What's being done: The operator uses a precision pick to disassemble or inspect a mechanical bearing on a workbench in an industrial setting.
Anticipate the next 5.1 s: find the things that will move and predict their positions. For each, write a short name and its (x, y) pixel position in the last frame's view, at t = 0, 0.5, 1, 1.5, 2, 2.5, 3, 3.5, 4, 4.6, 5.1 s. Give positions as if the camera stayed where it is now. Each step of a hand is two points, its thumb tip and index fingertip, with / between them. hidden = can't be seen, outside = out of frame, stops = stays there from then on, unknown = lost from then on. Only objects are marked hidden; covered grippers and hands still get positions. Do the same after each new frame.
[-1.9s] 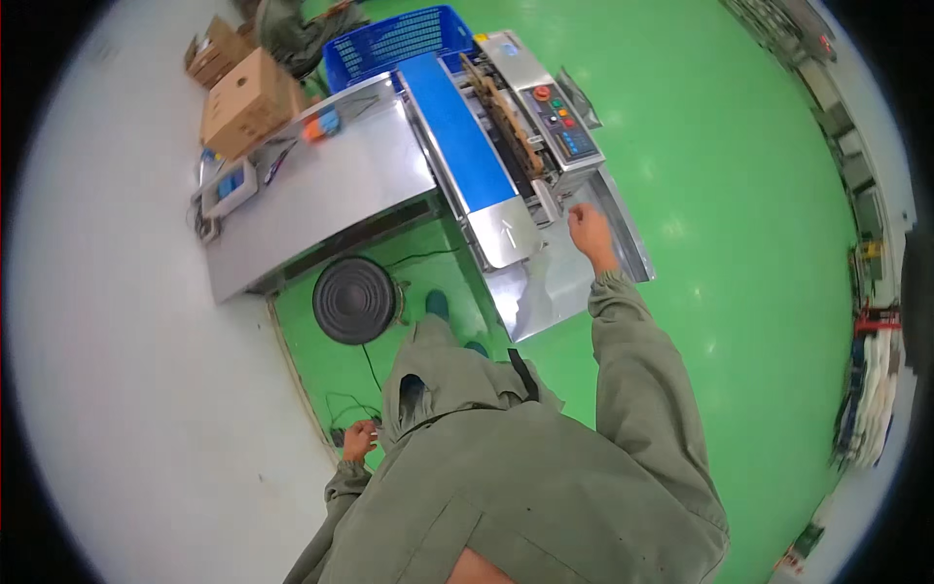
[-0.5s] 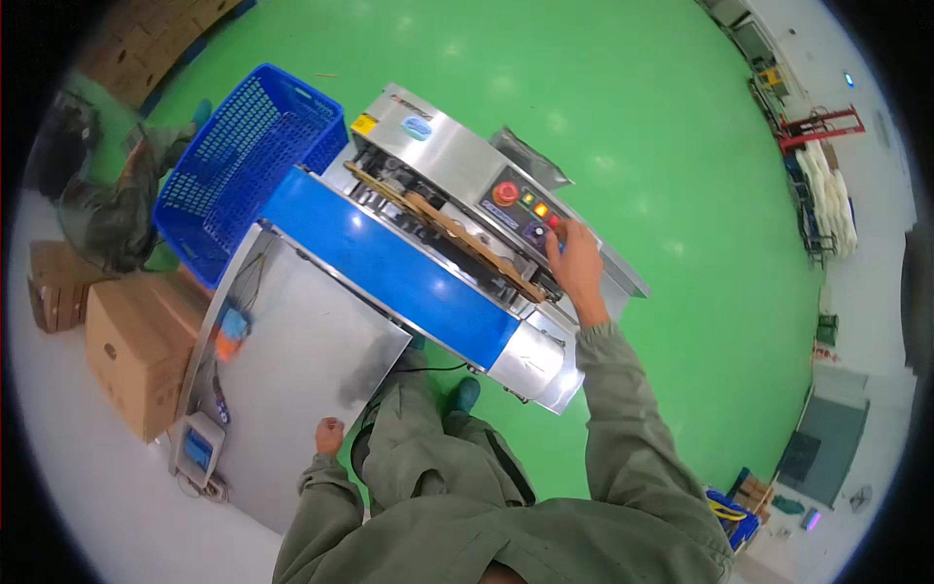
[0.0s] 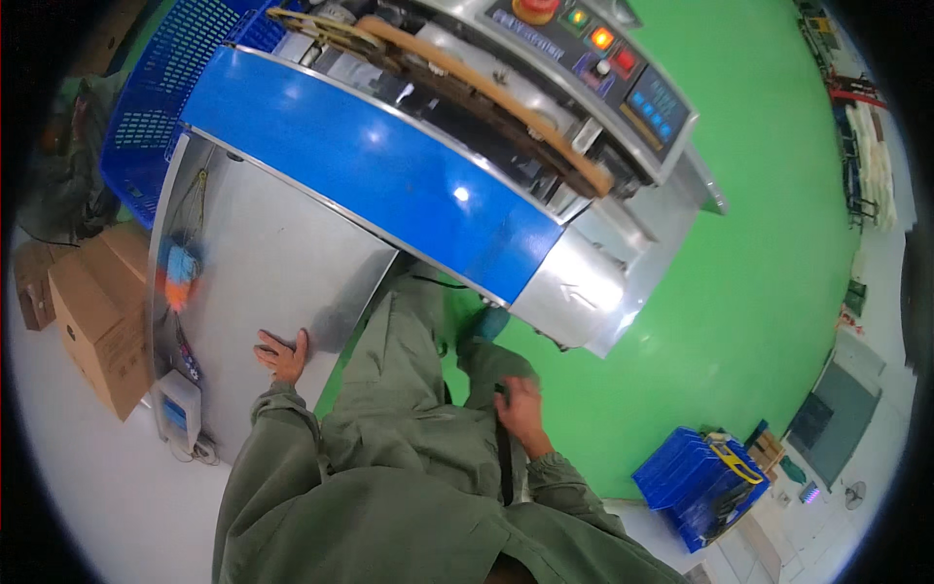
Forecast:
star-patterned screwdriver: (185, 355) (185, 355) (185, 355) (190, 341) (263, 244) hidden hidden hidden hidden (256, 254) (184, 93)
thin yellow belt loop: hidden hidden hidden hidden (273, 71) (273, 71) (325, 20) (338, 20) (200, 104) (224, 346) (224, 346)
left hand: (303, 335)/(256, 336) (302, 335)/(259, 337) (255, 334)/(228, 336) (200, 348)/(198, 347) (273, 275)/(276, 243) (325, 123)/(331, 104) outside/(336, 12) outside/(325, 22) (178, 94)/(199, 99) (271, 301)/(239, 266) (158, 92)/(176, 74)
right hand: (502, 393)/(511, 382) (535, 362)/(549, 353) (532, 336)/(547, 324) (537, 362)/(555, 354) (492, 359)/(507, 341) (428, 37)/(435, 6) outside (391, 5)/(441, 2) (342, 90)/(369, 62) (262, 244)/(256, 225) (299, 73)/(294, 43)

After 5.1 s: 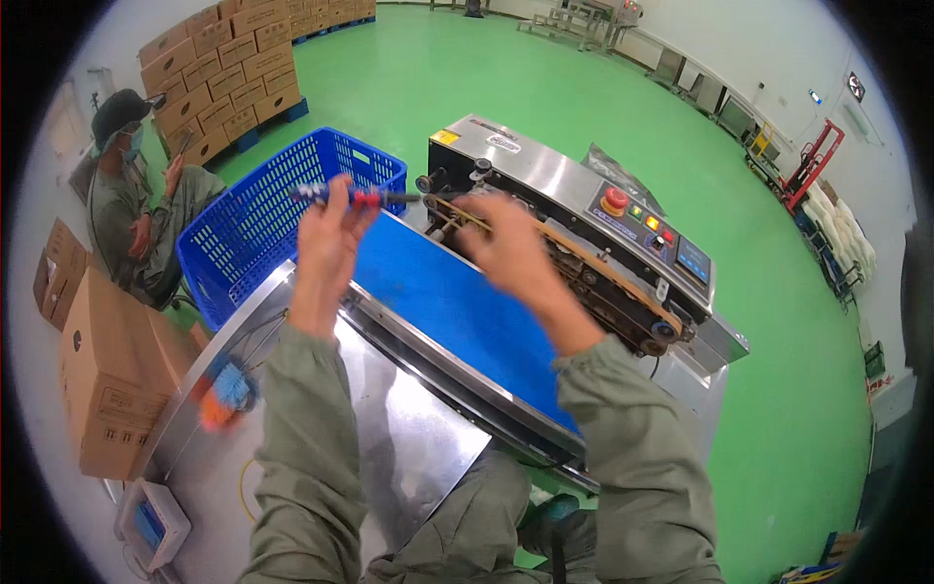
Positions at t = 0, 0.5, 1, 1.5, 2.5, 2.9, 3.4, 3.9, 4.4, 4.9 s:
star-patterned screwdriver: (358, 197) (422, 147) (439, 155) (441, 146) (437, 151) (332, 124) (269, 499) (272, 514) stops
round metal bearing wheel: (486, 206) (486, 206) (477, 202) (477, 202) (471, 200) (510, 176) (464, 504) (387, 509) (398, 497) (389, 489)
white plastic tool tub: (152, 524) (152, 524) (152, 524) (152, 524) (152, 524) (152, 524) (152, 524) (151, 527) (237, 573) (251, 579)
left hand: (339, 179)/(350, 179) (426, 134)/(420, 136) (446, 145)/(439, 146) (446, 142)/(435, 142) (444, 145)/(435, 147) (333, 115)/(330, 121) (281, 505)/(269, 491) (181, 525)/(172, 521) (275, 559)/(268, 561) (245, 583)/(239, 582)
right hand: (465, 227)/(465, 202) (500, 195)/(505, 178) (487, 208)/(500, 191) (484, 201)/(496, 188) (479, 198)/(490, 189) (519, 169)/(523, 178) (474, 489)/(473, 488) (389, 498)/(393, 496) (404, 482)/(409, 484) (396, 482)/(396, 470)

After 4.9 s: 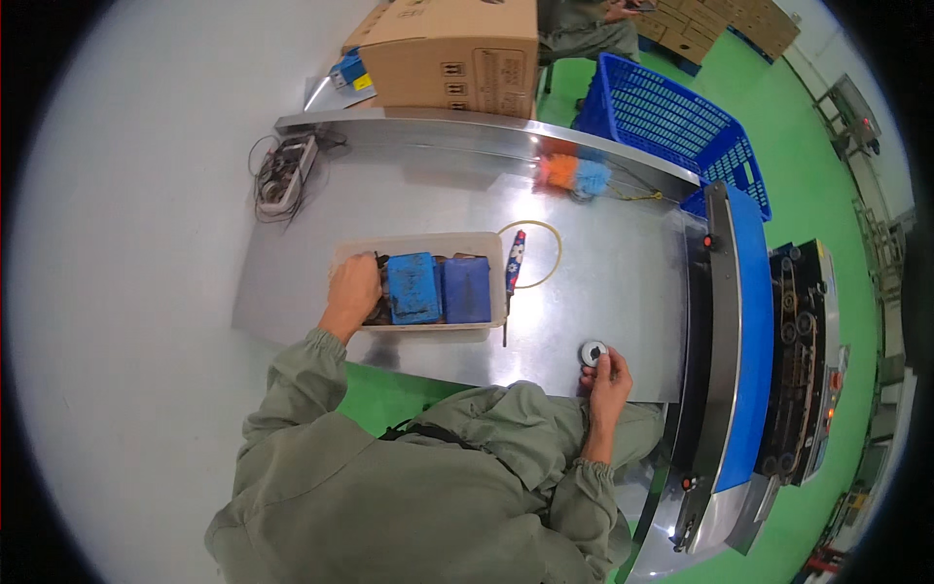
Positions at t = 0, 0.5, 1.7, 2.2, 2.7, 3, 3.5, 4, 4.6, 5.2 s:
round metal bearing wheel: (594, 353) (587, 345) (591, 342) (582, 345) (578, 359) (578, 362) (571, 363) (572, 360) (562, 341) (565, 346)
small metal retaining clip: hidden hidden (588, 385) (597, 357) (588, 368) (592, 369) (584, 371) (588, 362) stops
left hand: (373, 275)/(368, 268) (371, 262)/(366, 254) (587, 369)/(590, 344) (574, 358)/(590, 331) (566, 379)/(583, 355) (571, 384)/(586, 350) (574, 379)/(586, 365) (583, 344)/(577, 354) (571, 321)/(572, 353) (573, 326)/(572, 351)
right hand: (604, 355)/(604, 349) (600, 359)/(600, 350) (594, 388)/(603, 370) (597, 359)/(598, 357) (591, 365)/(587, 366) (592, 366)/(589, 370) (584, 367)/(580, 372) (588, 357)/(582, 369) (591, 358)/(592, 356) (577, 365)/(578, 362)

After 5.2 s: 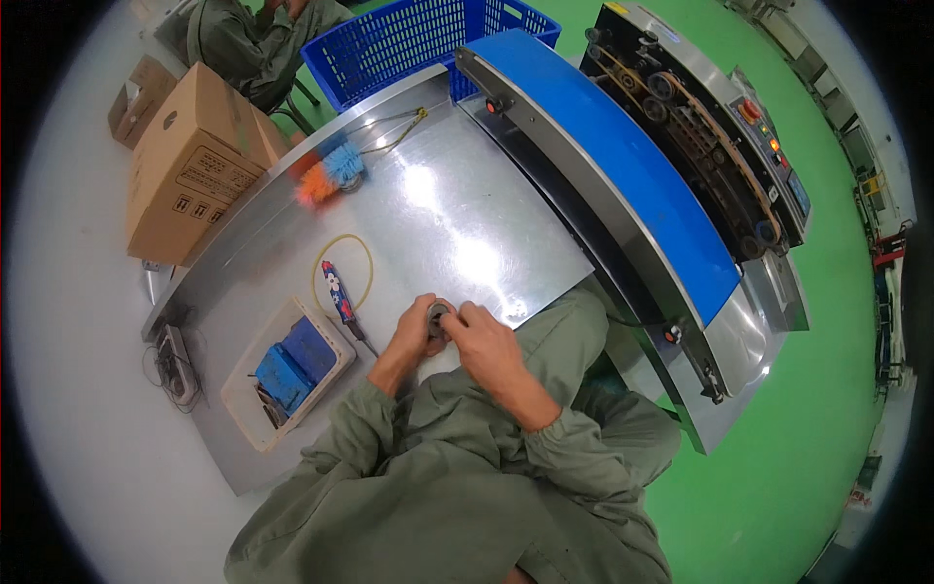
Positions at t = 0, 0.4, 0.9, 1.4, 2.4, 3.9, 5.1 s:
small metal retaining clip: (462, 309) (465, 313) (463, 313) (462, 312) (470, 318) (464, 311) (462, 281)
left hand: (432, 295)/(450, 315) (427, 293)/(451, 309) (428, 291)/(451, 310) (432, 291)/(454, 309) (439, 294)/(462, 306) (423, 299)/(452, 306) (410, 304)/(437, 306)
right hand: (454, 329)/(453, 325) (459, 323)/(463, 325) (450, 325)/(459, 323) (453, 320)/(455, 326) (462, 322)/(463, 331) (465, 319)/(470, 306) (429, 335)/(434, 290)

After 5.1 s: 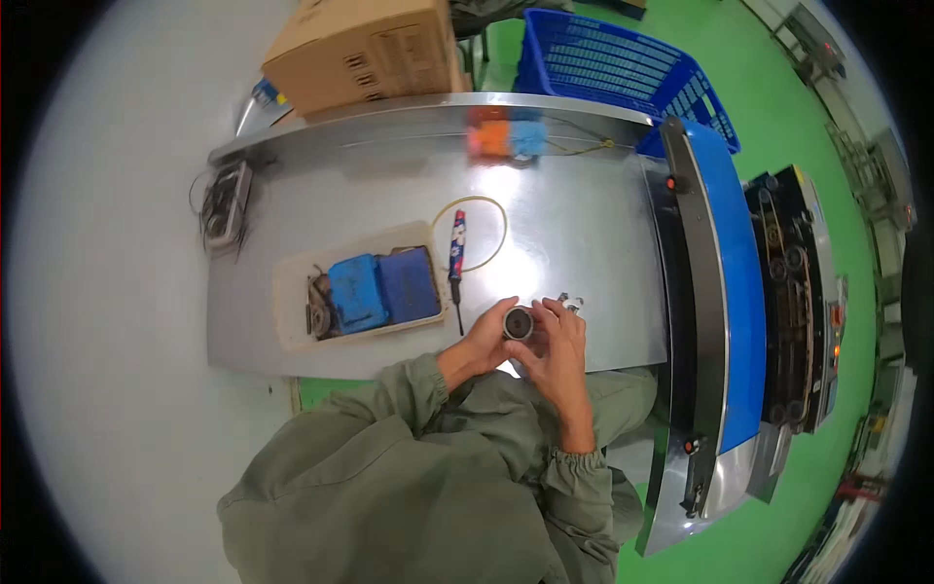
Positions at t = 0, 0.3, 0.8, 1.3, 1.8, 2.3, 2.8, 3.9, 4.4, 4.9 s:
black-handled precision pick: hidden hidden hidden hidden hidden hidden hidden (510, 387) (536, 378) (537, 349)
left hand: (505, 298)/(529, 315) (483, 312)/(512, 329) (316, 311)/(316, 307) (309, 298)/(309, 293) (287, 293)/(285, 282) (269, 286)/(268, 286) (243, 293)/(240, 281) (497, 401)/(497, 406) (500, 336)/(504, 298) (504, 340)/(512, 307)
right hand: (517, 338)/(544, 302) (503, 350)/(519, 314) (499, 338)/(524, 311) (519, 358)/(527, 347) (519, 364)/(529, 353) (521, 366)/(531, 355) (527, 365)/(534, 354) (504, 403)/(503, 384) (535, 381)/(533, 375) (538, 347)/(536, 341)

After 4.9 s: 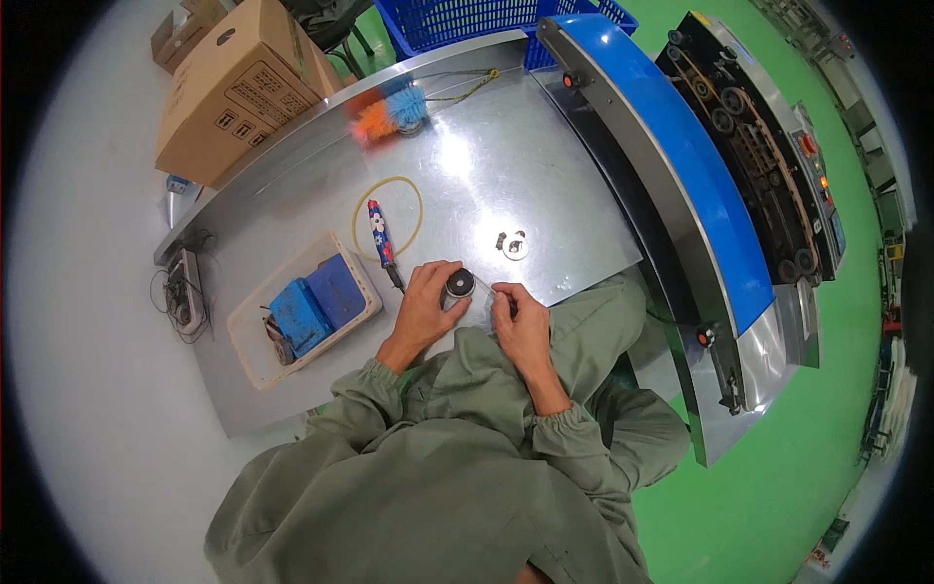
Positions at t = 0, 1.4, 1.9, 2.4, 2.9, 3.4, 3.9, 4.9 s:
round metal bearing wheel: (458, 285) (456, 283) (499, 262) (550, 201) (613, 190) (618, 152) (593, 147) (599, 157)
black-handled precision pick: (501, 296) (526, 290) (564, 278) (633, 254) (690, 241) (679, 247) (696, 232) (692, 243)
black ring: (460, 282) (422, 234) (422, 234) (422, 234) hidden hidden hidden hidden
left hand: (464, 300)/(459, 264) (463, 306)/(453, 262) (498, 295)/(511, 230) (526, 267)/(589, 126) (584, 245)/(599, 114) (602, 210)/(609, 70) (494, 124)/(597, 81) (522, 160)/(602, 83)
right hand: (500, 294)/(497, 288) (520, 291)/(516, 281) (538, 284)/(535, 264) (559, 232)/(590, 184) (610, 211)/(658, 165) (621, 200)/(672, 146) (604, 193)/(675, 130) (613, 197)/(673, 147)

